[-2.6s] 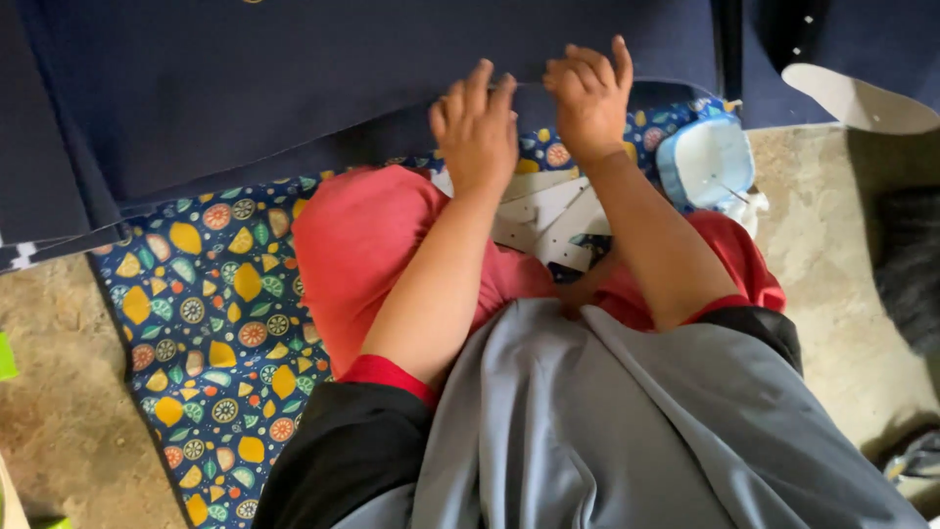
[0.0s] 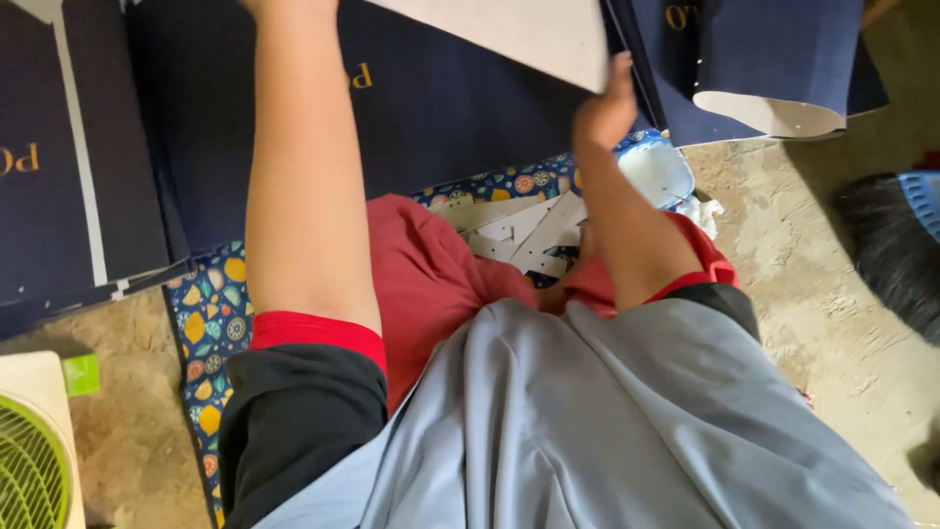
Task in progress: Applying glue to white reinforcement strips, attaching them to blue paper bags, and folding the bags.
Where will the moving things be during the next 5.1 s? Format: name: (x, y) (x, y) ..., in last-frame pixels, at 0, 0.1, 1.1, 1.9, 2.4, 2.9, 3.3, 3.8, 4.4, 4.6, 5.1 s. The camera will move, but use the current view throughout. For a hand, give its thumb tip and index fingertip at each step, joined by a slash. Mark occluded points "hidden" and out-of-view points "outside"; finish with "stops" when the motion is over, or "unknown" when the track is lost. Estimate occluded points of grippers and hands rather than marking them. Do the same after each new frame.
navy paper bag sheet with white inside: (492, 29) (441, 48) (361, 118) (372, 179) (372, 179) (372, 179) (372, 179) (425, 107) (408, 105) (416, 101) (419, 107)
right hand: (606, 97)/(616, 47) (607, 87)/(626, 27) (537, 169)/(511, 136) (591, 206)/(585, 187) (568, 220)/(565, 210) (569, 214)/(558, 200) (525, 173)/(519, 162) (518, 162)/(511, 159) (515, 164)/(505, 144) (517, 148)/(508, 137) (521, 167)/(511, 140)

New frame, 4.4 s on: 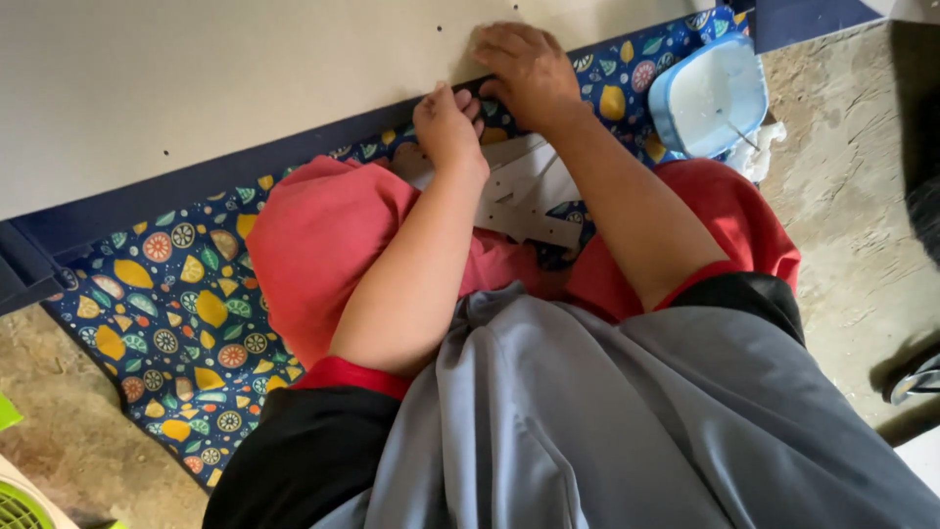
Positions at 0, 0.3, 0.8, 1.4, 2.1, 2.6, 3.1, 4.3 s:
navy paper bag sheet with white inside: (294, 66) (309, 63) (318, 66) (307, 71) (319, 75) (341, 82) (303, 94) (251, 120)
left hand: (436, 86)/(450, 89) (440, 87)/(447, 87) (437, 88)/(443, 84) (436, 87)/(438, 85) (432, 89)/(440, 90) (461, 83)/(481, 83) (481, 80)/(494, 72) (149, 203)/(155, 193)
right hand: (490, 83)/(477, 52) (494, 60)/(482, 41) (499, 87)/(486, 46) (491, 73)/(484, 70) (482, 90)/(459, 70) (531, 72)/(519, 71) (534, 81)/(510, 68) (590, 36)/(565, 29)

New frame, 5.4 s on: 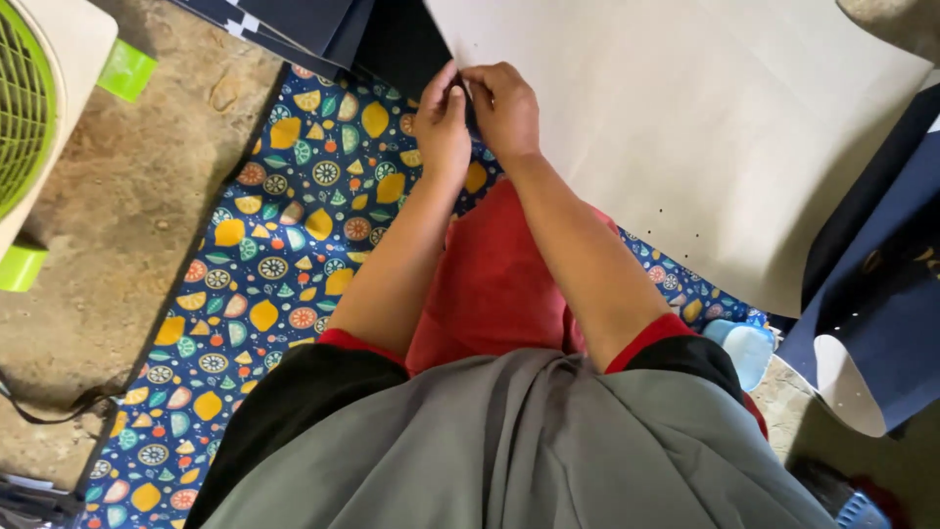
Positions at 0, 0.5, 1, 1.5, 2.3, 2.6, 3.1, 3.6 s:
navy paper bag sheet with white inside: (676, 125) (676, 128) (682, 130) (682, 128) (690, 136) (688, 139) (690, 140) (674, 143)
left hand: (461, 92)/(455, 65) (458, 85)/(451, 63) (469, 81)/(462, 60) (486, 74)/(481, 42) (485, 67)/(489, 66) (480, 68)/(484, 69) (483, 70)/(482, 67) (468, 98)/(459, 87)
right hand: (475, 81)/(469, 72) (469, 81)/(466, 66) (475, 81)/(470, 64) (510, 62)/(494, 51) (509, 67)/(494, 63) (500, 72)/(489, 66) (502, 72)/(493, 65) (499, 79)/(513, 39)

